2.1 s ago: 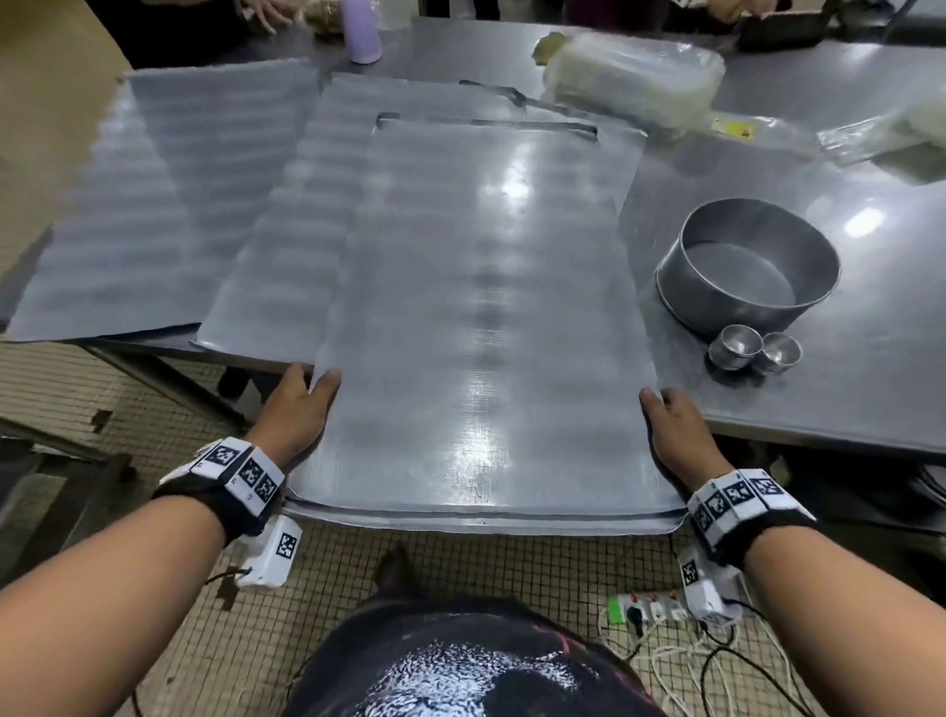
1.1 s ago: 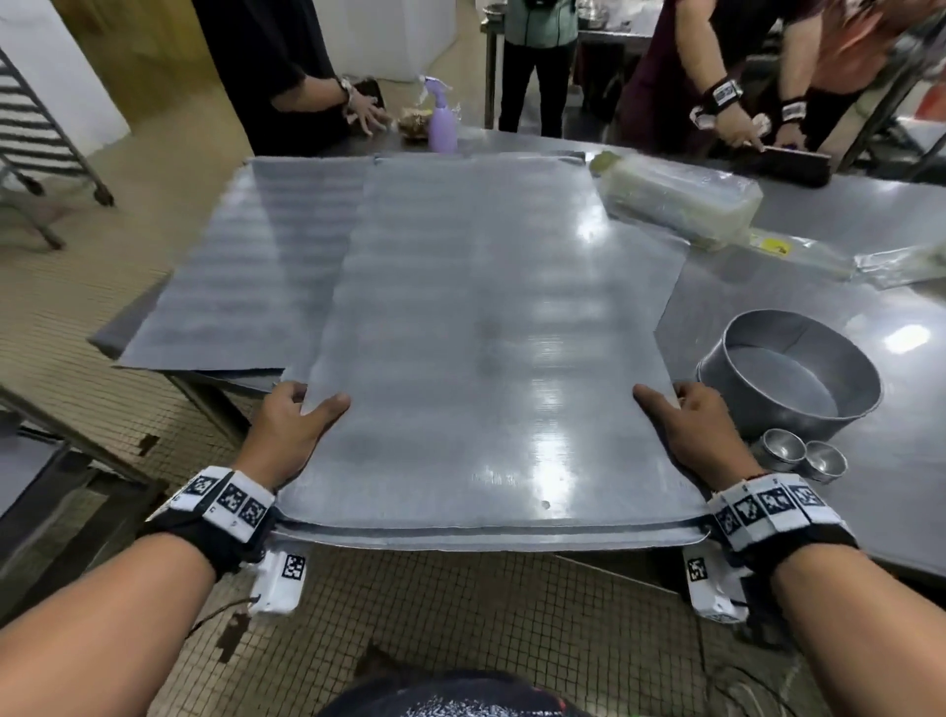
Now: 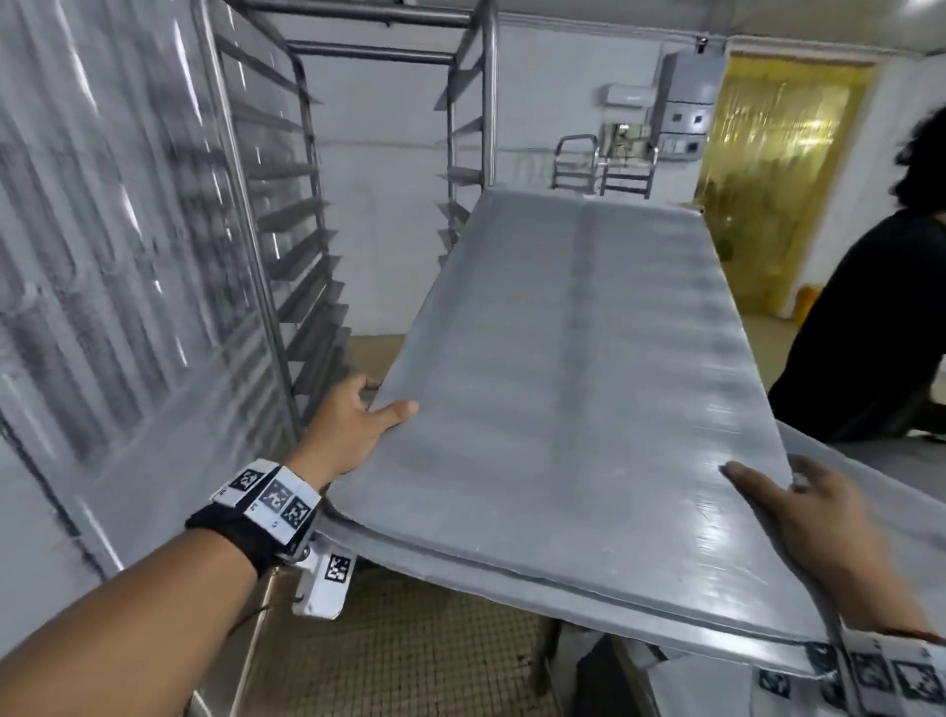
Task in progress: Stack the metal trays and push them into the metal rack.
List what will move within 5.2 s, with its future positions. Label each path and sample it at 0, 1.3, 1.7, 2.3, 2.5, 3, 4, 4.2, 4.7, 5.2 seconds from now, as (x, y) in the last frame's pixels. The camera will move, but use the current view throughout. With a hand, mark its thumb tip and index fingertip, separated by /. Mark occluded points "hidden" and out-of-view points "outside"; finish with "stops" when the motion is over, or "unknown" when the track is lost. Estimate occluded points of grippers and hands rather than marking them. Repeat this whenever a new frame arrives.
stack of flat metal trays: (579, 377) (388, 423) (364, 384) (374, 342) (378, 327) (375, 303) (375, 298) (374, 296) (369, 281) (365, 267)
left hand: (412, 405)/(395, 395) (254, 491)/(223, 484) (257, 444)/(230, 440) (282, 397)/(258, 395) (295, 379)/(269, 379) (297, 348)/(280, 346) (303, 330)/(290, 335) (302, 326)/(283, 321) (359, 366)/(367, 352) (359, 332)/(361, 324)
right hand: (730, 469)/(747, 462) (522, 454)/(546, 463) (486, 428)/(500, 421) (471, 382)/(482, 383) (468, 365)/(479, 367) (458, 337)/(472, 342) (452, 322)/(465, 328) (453, 316)/(475, 313) (386, 361)/(381, 346) (387, 325)/(389, 322)

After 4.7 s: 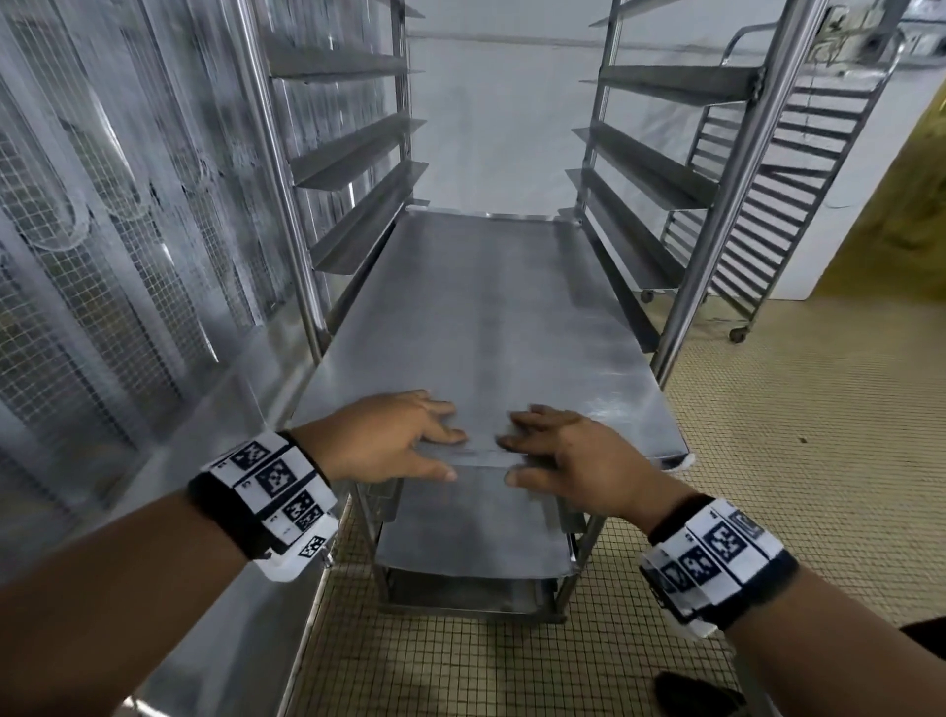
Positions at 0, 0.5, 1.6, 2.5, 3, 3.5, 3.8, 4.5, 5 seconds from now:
stack of flat metal trays: (491, 321) (477, 266) (596, 309) stops
left hand: (453, 477)/(466, 430) (453, 377)/(456, 356) outside/(806, 704) outside outside unknown
right hand: (506, 479)/(495, 430) (503, 371)/(503, 358) outside unknown

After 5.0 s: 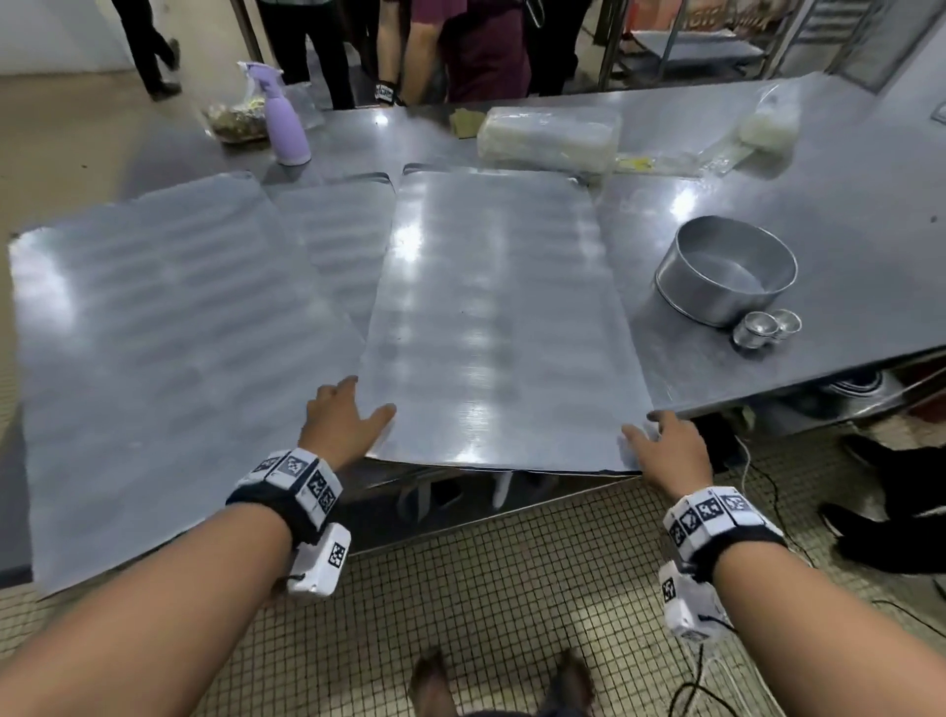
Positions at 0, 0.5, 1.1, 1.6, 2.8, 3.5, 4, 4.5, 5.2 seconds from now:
flat metal tray: (498, 303) (541, 311) (577, 392) (568, 381) (537, 327) outside outside outside outside
rimmed metal tray: (498, 308) (528, 314) (554, 389) (548, 383) (505, 326) hidden hidden hidden hidden
left hand: (393, 408)/(356, 384) (407, 411)/(386, 415) (458, 526)/(414, 514) (435, 478)/(411, 485) (382, 428)/(355, 435) outside unknown
right hand: (620, 430)/(643, 421) (649, 422)/(663, 398) (696, 463)/(712, 473) (678, 420)/(673, 415) (664, 340)/(663, 348) (208, 216)/(229, 204) (57, 521)/(53, 483) (202, 643)/(215, 606) outside

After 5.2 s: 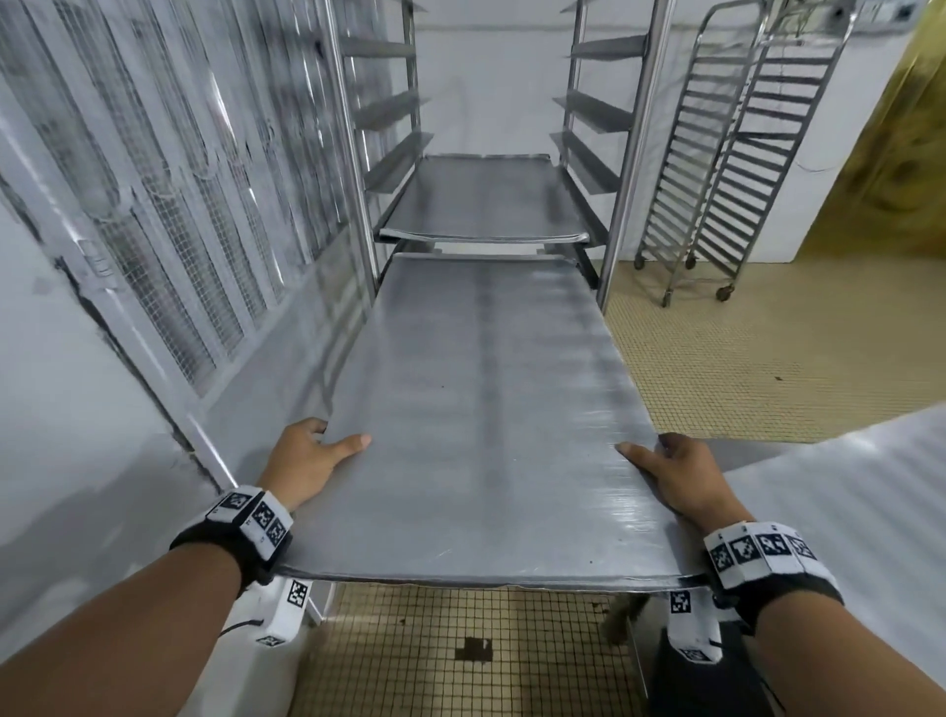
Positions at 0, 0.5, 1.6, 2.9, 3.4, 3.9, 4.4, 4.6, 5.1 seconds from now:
flat metal tray: (488, 396) (482, 339) (491, 285) (493, 261) (488, 261) (473, 268) hidden hidden hidden
flat metal tray: (865, 525) (865, 525) (865, 525) (865, 525) (865, 525) (865, 525) (865, 525) (937, 570) outside
left hand: (370, 440)/(346, 438) (385, 374)/(355, 380) (411, 316)/(389, 302) (459, 295)/(455, 298) (461, 291)/(458, 284) (547, 329)/(547, 329) (726, 466)/(729, 449) (771, 487)/(752, 475) (761, 492)/(750, 484)
right hand: (621, 442)/(654, 467) (588, 382)/(614, 394) (581, 306)/(604, 308) (522, 297)/(520, 295) (523, 288)/(518, 279) (592, 360)/(598, 364) (877, 588)/(896, 612) outside outside

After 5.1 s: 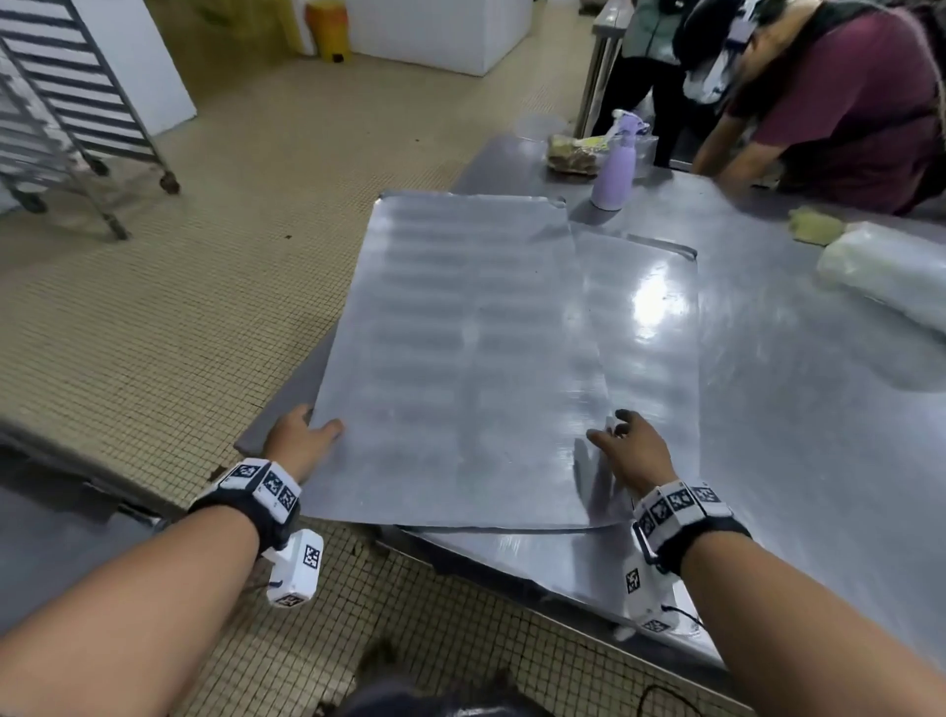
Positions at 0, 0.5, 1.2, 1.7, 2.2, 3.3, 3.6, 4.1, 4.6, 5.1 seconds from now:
flat metal tray: (467, 347) (454, 350) (511, 359) (517, 357) (529, 367) (565, 363) (563, 353) (558, 346) (560, 356) (567, 385)
rimmed metal tray: (643, 362) (643, 362) (643, 362) (643, 362) (643, 362) (643, 362) (643, 362) (643, 362) (506, 558) (570, 414)
left hand: (341, 422)/(329, 420) (329, 413)/(316, 399) (368, 369)/(351, 361) (379, 375)/(366, 373) (416, 348)/(405, 344) (452, 344)/(448, 327) (450, 358)/(446, 354) (427, 402)/(403, 405) (444, 547)/(446, 506) (446, 566)/(429, 549)
right hand: (589, 433)/(617, 414) (571, 433)/(607, 425) (600, 449)/(630, 462) (625, 446)/(642, 450) (644, 388)/(658, 385) (685, 397)/(700, 396) (678, 430)/(697, 423) (664, 508)/(695, 499) (550, 603)/(580, 563) (565, 610)/(589, 609)

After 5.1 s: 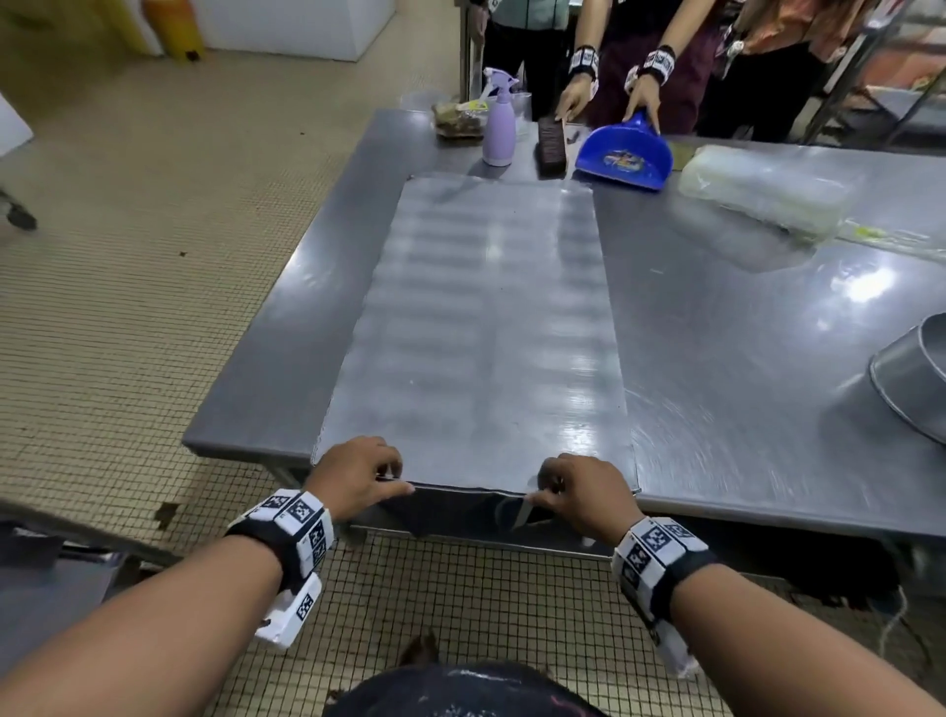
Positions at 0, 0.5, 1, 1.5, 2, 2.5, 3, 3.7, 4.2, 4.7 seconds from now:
flat metal tray: (491, 318) (485, 329) (488, 326) (527, 386) (558, 443) (548, 431) (557, 443) (578, 419) (478, 266) (400, 193)
rimmed metal tray: (491, 322) (486, 334) (489, 331) (523, 387) (552, 441) (544, 433) (552, 443) (568, 418) (473, 271) (392, 201)
left hand: (416, 488)/(398, 479) (366, 424)/(345, 417) (367, 436)/(346, 415) (400, 521)/(366, 481) (445, 604)/(396, 543) (414, 510)/(400, 506) (417, 527)/(399, 514) (423, 486)/(410, 484) (311, 350)/(303, 352) (189, 334)/(179, 346)
right hand: (524, 494)/(543, 490) (602, 448)/(632, 448) (598, 458)/(626, 449) (653, 524)/(692, 497) (710, 593)/(707, 520) (704, 503)/(714, 522) (716, 501)/(722, 492) (733, 443)/(731, 449) (641, 280)/(664, 298) (569, 177)/(564, 195)

